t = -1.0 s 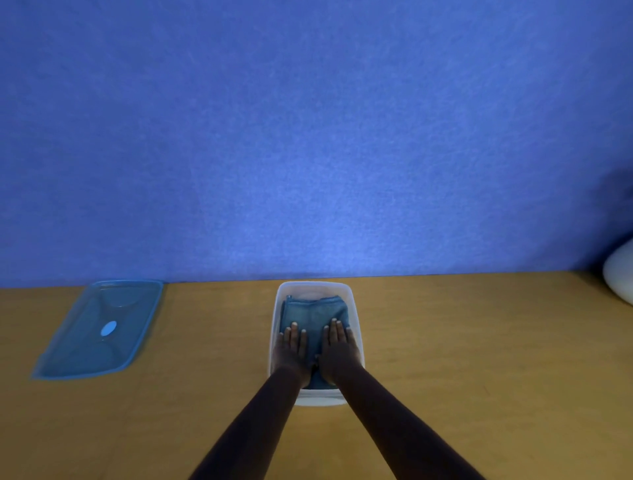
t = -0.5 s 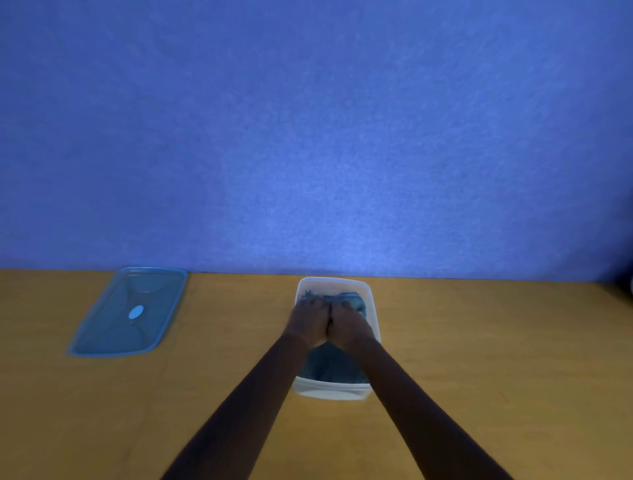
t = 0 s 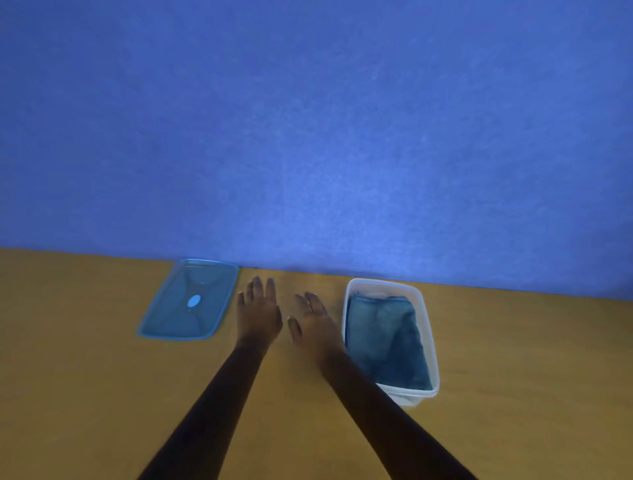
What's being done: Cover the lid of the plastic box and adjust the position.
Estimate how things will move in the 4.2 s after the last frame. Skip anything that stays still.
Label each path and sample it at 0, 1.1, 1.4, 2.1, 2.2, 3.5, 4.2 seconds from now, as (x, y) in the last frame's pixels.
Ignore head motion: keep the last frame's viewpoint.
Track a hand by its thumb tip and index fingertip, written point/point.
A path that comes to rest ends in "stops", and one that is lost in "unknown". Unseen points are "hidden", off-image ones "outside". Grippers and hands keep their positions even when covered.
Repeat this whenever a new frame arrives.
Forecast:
blue plastic lid: (192, 300) (204, 302) (263, 252) (373, 281) (380, 292) (386, 330) (385, 330)
left hand: (275, 304)/(266, 274) (232, 310)/(229, 303) (257, 259)/(248, 257) (327, 279)/(336, 276) (336, 299)/(340, 297) (348, 340)/(346, 343) (347, 341)/(339, 343)
right hand: (291, 314)/(295, 289) (284, 348)/(291, 345) (311, 333)/(303, 340) (406, 305)/(403, 302) (418, 315)/(412, 310) (434, 342)/(431, 338) (429, 340)/(424, 359)

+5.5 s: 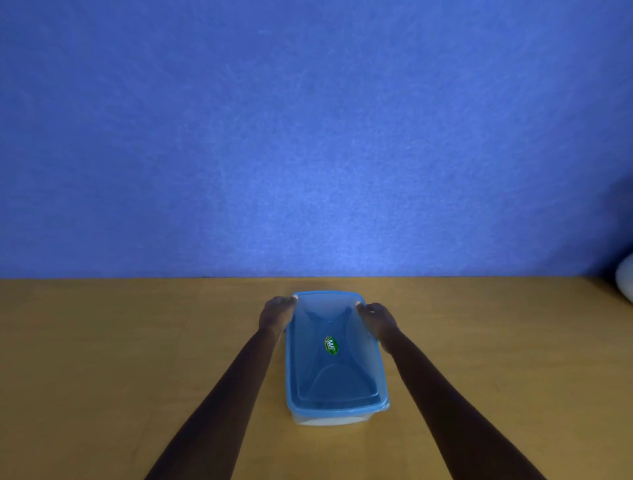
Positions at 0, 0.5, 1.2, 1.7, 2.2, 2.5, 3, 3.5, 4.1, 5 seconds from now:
blue plastic lid: (334, 349) (334, 352) (333, 353) (332, 351) (332, 351) (332, 351) (333, 350) (333, 351) (280, 315) (207, 293)
clear plastic box: (334, 367) (334, 368) (333, 367) (333, 367) (334, 372) (334, 372) (334, 372) (334, 373) (278, 335) (202, 311)
left hand: (294, 296)/(293, 310) (296, 301)/(295, 309) (296, 298)/(294, 303) (288, 303)/(287, 314) (283, 347)/(279, 361) (282, 348)/(280, 366) (280, 349)/(279, 364) (286, 346)/(311, 347) (243, 312)/(262, 309) (172, 289)/(190, 293)
right hand: (357, 301)/(362, 321) (354, 299)/(358, 314) (357, 304)/(358, 311) (368, 328)/(364, 347) (377, 354)/(377, 376) (378, 354)/(377, 373) (379, 353)/(377, 370) (381, 358)/(359, 352) (316, 323)/(310, 309) (238, 297)/(239, 291)

